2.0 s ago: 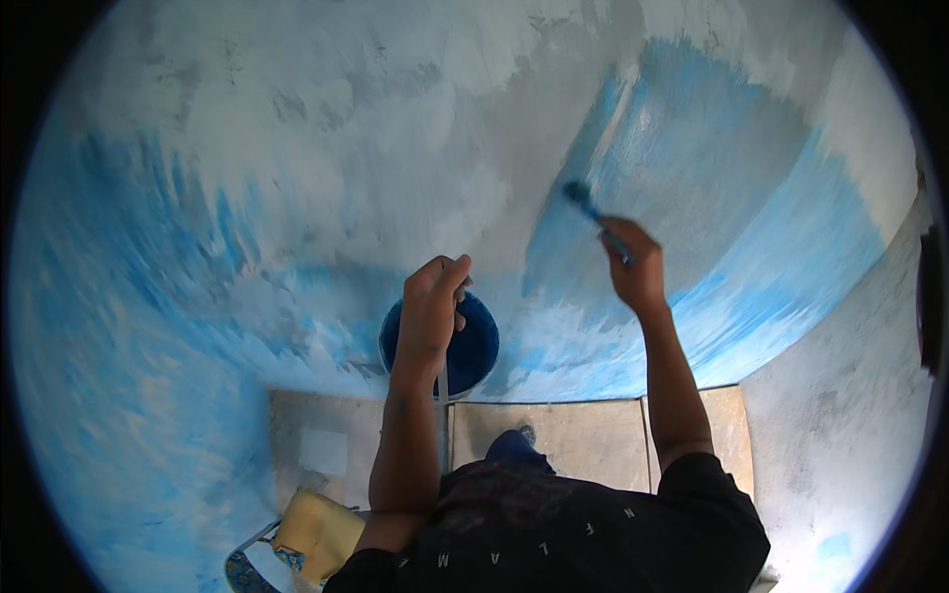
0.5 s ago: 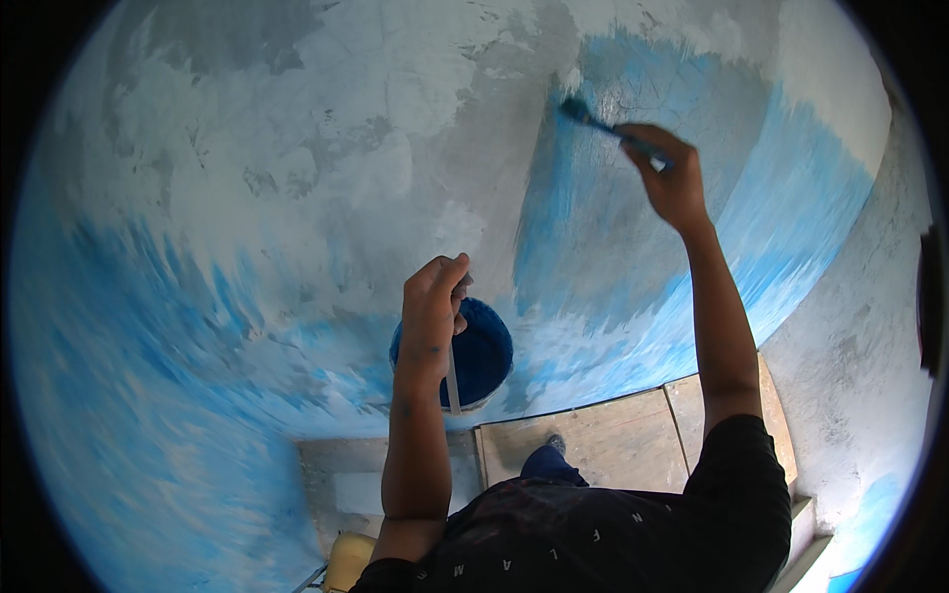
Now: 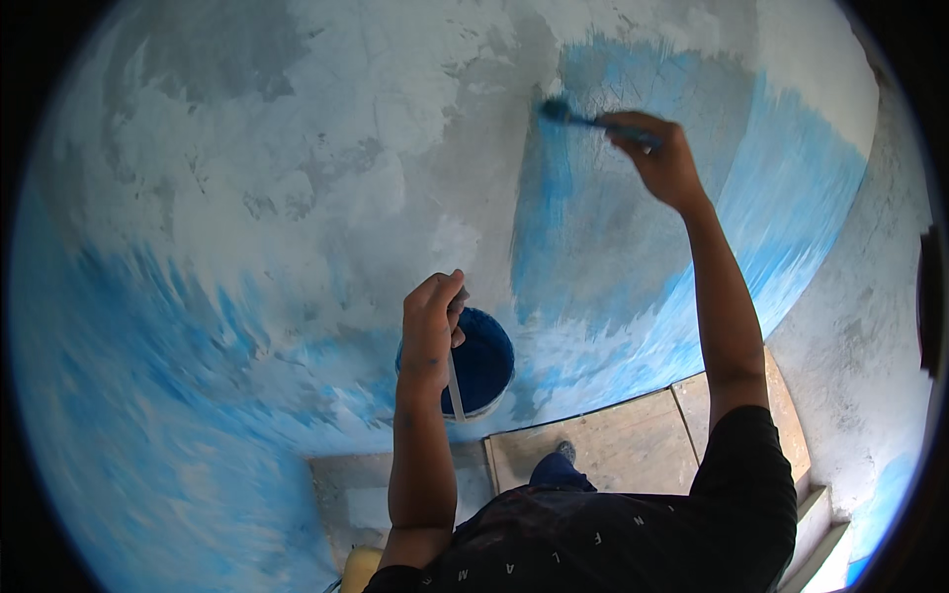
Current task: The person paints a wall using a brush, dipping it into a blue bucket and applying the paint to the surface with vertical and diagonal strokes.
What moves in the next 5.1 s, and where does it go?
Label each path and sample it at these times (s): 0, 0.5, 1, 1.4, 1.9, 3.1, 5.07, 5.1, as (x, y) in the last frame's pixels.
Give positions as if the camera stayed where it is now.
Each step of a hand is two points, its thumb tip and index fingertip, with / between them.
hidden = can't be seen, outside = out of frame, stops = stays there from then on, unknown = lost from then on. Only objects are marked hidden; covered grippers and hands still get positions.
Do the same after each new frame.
bucket of blue paint: (458, 363) (459, 369) (457, 366) (445, 369) (423, 359) (408, 371) (395, 367) (395, 367)
blue paintbrush: (593, 123) (568, 148) (501, 200) (536, 117) (497, 294) (521, 248) (522, 217) (525, 215)
left hand: (458, 270)/(462, 299) (461, 278)/(459, 306) (444, 280)/(445, 309) (435, 286)/(439, 310) (416, 282)/(420, 307) (403, 313)/(410, 336) (393, 310)/(400, 331) (394, 310)/(400, 332)
right hand: (615, 133)/(606, 120) (585, 157)/(572, 143) (520, 232)/(508, 224) (546, 119)/(542, 111) (507, 313)/(501, 307) (528, 271)/(524, 259) (525, 240)/(520, 230) (527, 237)/(522, 227)

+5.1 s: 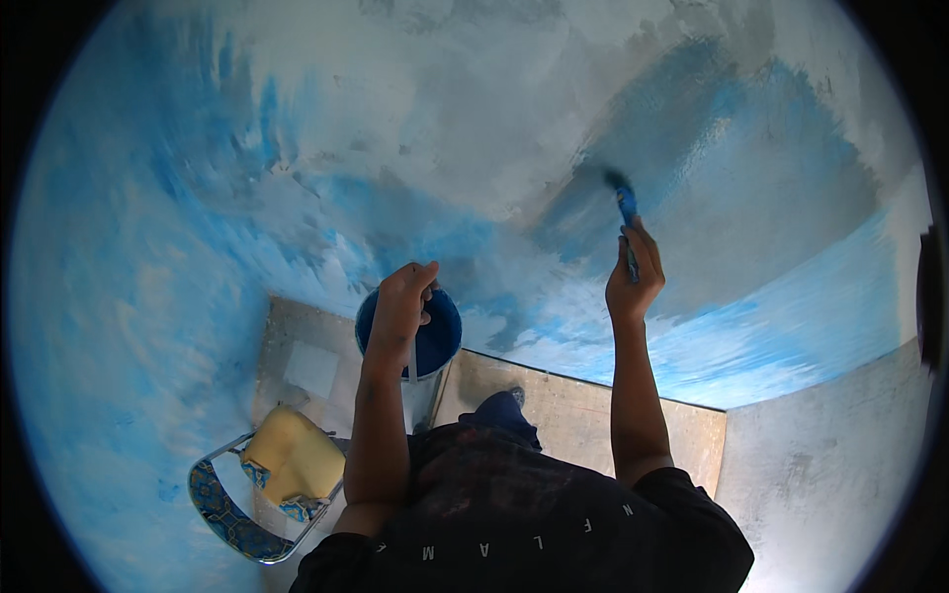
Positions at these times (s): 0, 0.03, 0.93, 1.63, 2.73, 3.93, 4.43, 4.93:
bucket of blue paint: (409, 331) (410, 330) (430, 337) (446, 337) (486, 330) (410, 341) (377, 358) (354, 390)
blue paintbrush: (627, 216) (632, 218) (606, 245) (737, 175) (776, 138) (645, 89) (556, 202) (468, 335)
left hand: (433, 264)/(432, 290) (434, 265)/(432, 291) (454, 268)/(449, 295) (464, 272)/(459, 295) (503, 248)/(496, 277) (424, 270)/(427, 299) (391, 287)/(396, 313) (367, 325)/(375, 343)
right hand: (618, 243)/(618, 230) (622, 242)/(623, 229) (599, 272)/(596, 264) (731, 200)/(732, 185) (778, 161)/(780, 140) (658, 104)/(654, 88) (551, 236)/(548, 227) (474, 309)/(480, 310)

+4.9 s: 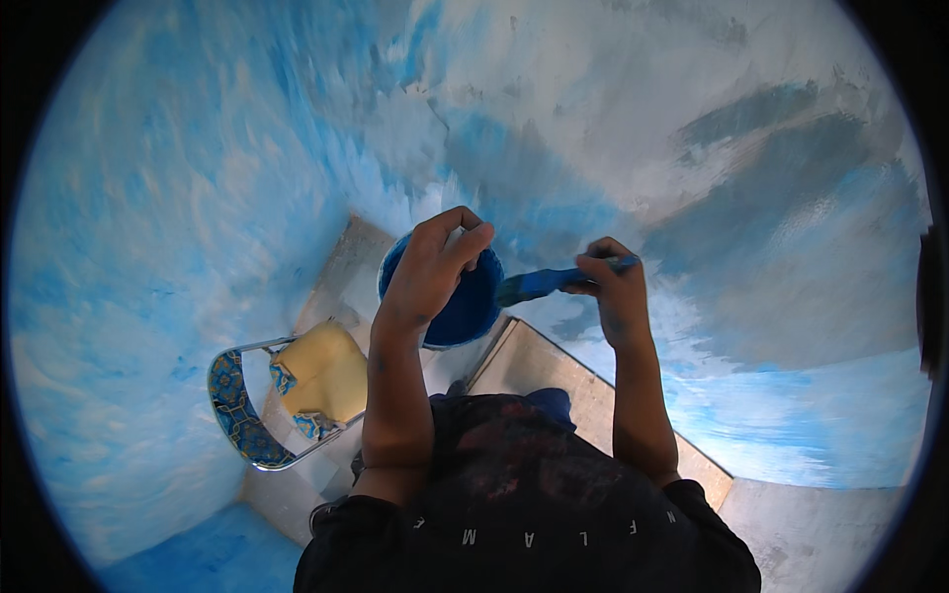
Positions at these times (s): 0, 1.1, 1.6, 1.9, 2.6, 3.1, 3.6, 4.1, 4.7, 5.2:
bucket of blue paint: (442, 291) (468, 298) (485, 292) (495, 283) (489, 303) (523, 296) (595, 300) (603, 302) (548, 303) (565, 296)
blue paintbrush: (564, 279) (499, 281) (541, 288) (535, 292) (509, 282) (544, 275) (608, 276) (624, 279) (577, 275) (577, 294)
left hand: (488, 226)/(481, 250) (502, 226)/(513, 250) (503, 216)/(511, 241) (486, 216)/(498, 237) (420, 231)/(449, 251) (404, 263)/(437, 277) (512, 285)/(521, 300) (531, 297)/(530, 313) (509, 284)/(505, 301) (555, 283)/(548, 307)
right hand: (579, 256)/(583, 259) (493, 290)/(496, 284) (543, 289)/(552, 284) (541, 308)/(550, 304) (500, 295)/(510, 279) (536, 277)/(553, 267) (604, 282)/(620, 277) (619, 284)/(628, 281) (577, 279)/(580, 277) (569, 299)/(582, 289)

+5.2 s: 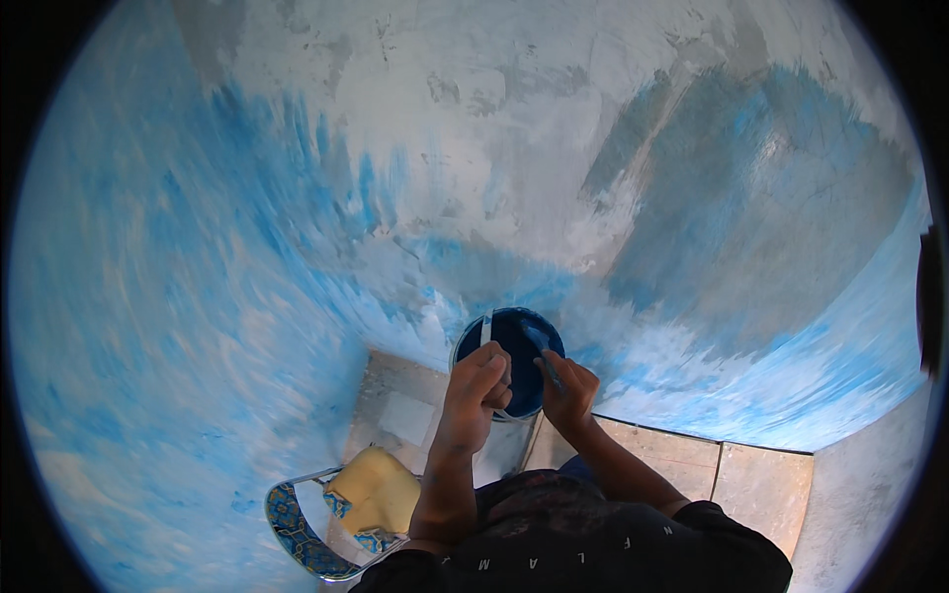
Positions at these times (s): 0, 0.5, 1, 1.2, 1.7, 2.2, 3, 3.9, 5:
bucket of blue paint: (509, 363) (501, 395) (499, 402) (503, 392) (509, 382) (503, 371) (491, 369) (490, 372) (477, 376)
blue paintbrush: (544, 357) (562, 357) (553, 368) (564, 377) (694, 136) (703, 125) (625, 271) (640, 255) (647, 203)
left hand: (494, 356)/(500, 376) (509, 339)/(511, 358) (507, 334)/(510, 359) (511, 336)/(514, 362) (517, 289)/(516, 318) (511, 303)/(509, 331) (504, 306)/(503, 331) (498, 311)/(498, 335) (496, 315)/(489, 336)
right hand: (540, 364)/(546, 352) (548, 351)/(553, 351) (558, 363)/(558, 360) (573, 373)/(571, 366) (700, 160)/(700, 135) (712, 154)/(712, 128) (637, 288)/(629, 269) (651, 292)/(643, 267) (654, 228)/(656, 208)

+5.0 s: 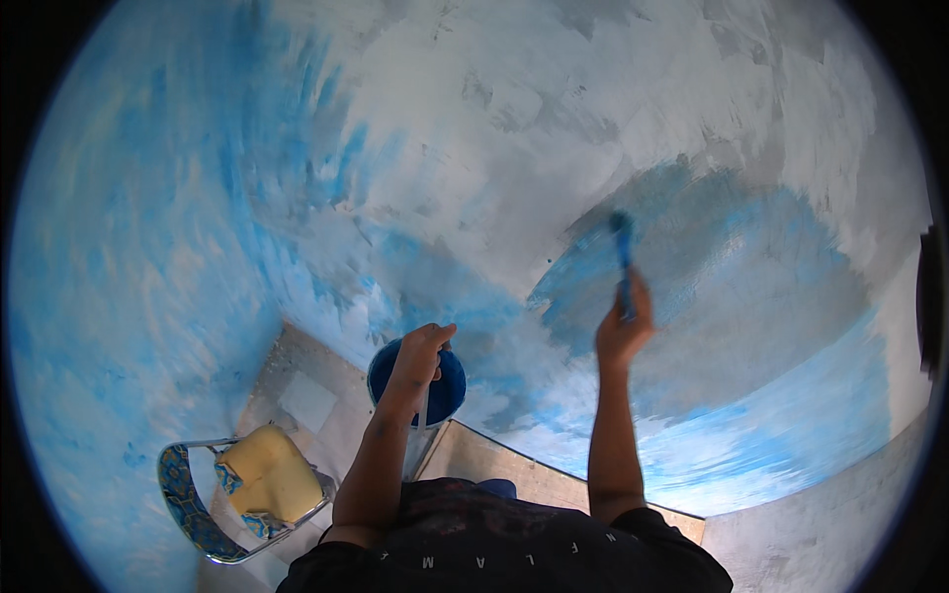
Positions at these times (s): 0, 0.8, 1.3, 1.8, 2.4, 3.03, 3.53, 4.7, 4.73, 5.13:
bucket of blue paint: (417, 382) (400, 382) (407, 385) (405, 386) (396, 384) (368, 397) (360, 397) (392, 395) stops
blue paintbrush: (624, 261) (518, 336) (552, 329) (599, 288) (675, 193) (599, 203) (531, 263) (549, 248) (524, 261) (653, 176)
left hand: (450, 326)/(439, 345) (435, 319)/(424, 341) (449, 326)/(439, 347) (438, 334)/(428, 353) (429, 330)/(428, 351) (397, 336)/(393, 357) (377, 331)/(371, 355) (403, 327)/(398, 350) (402, 327)/(396, 350) (383, 334)/(377, 354)
right hand: (623, 286)/(630, 268) (522, 351)/(522, 337) (550, 349)/(551, 335) (596, 311)/(598, 298) (673, 210)/(677, 193) (601, 224)/(601, 207) (537, 278)/(535, 259) (549, 279)/(540, 264) (538, 286)/(529, 273) (634, 203)/(635, 182)

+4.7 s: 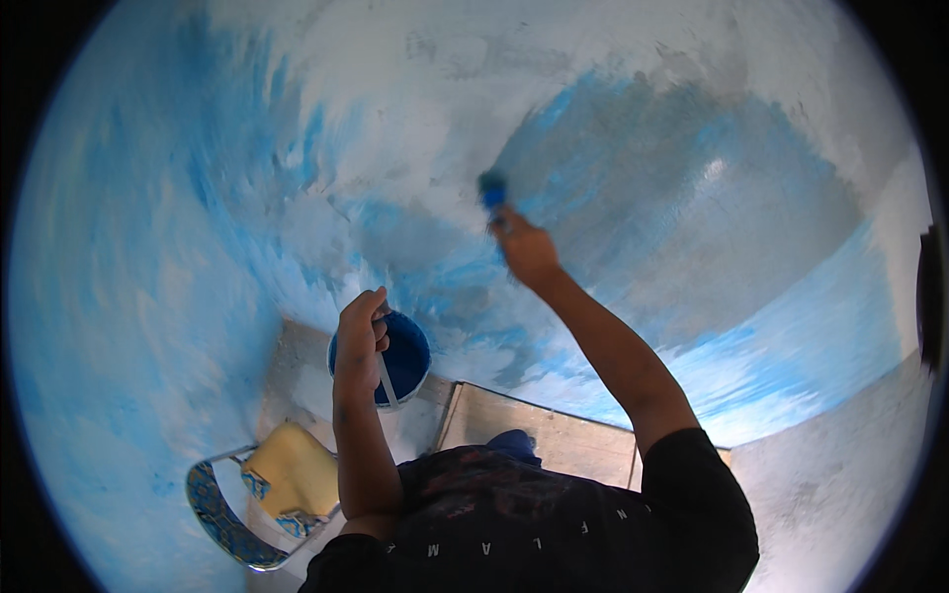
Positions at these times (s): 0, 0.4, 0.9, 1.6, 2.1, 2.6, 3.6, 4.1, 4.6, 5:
bucket of blue paint: (380, 357) (380, 362) (378, 365) (393, 366) (384, 359) (381, 368) (395, 368) (394, 364) (408, 367) (456, 365)
blue paintbrush: (497, 205) (613, 98) (583, 211) (546, 282) (552, 335) (584, 297) (509, 311) (493, 297) (583, 379) (569, 336)
left hand: (380, 288)/(378, 313) (363, 299)/(360, 320) (353, 296)/(353, 316) (372, 300)/(367, 320) (365, 301)/(362, 323) (362, 303)/(361, 325) (374, 304)/(370, 324) (376, 318)/(372, 336) (387, 309)/(382, 323) (424, 302)/(412, 320)
right hand: (515, 227)/(503, 216) (597, 127)/(594, 106) (589, 229)/(582, 216) (551, 304)/(541, 293) (554, 347)/(550, 337) (600, 303)/(598, 300) (513, 332)/(504, 320) (497, 325)/(488, 315) (593, 387)/(590, 384) (581, 358)/(579, 347)

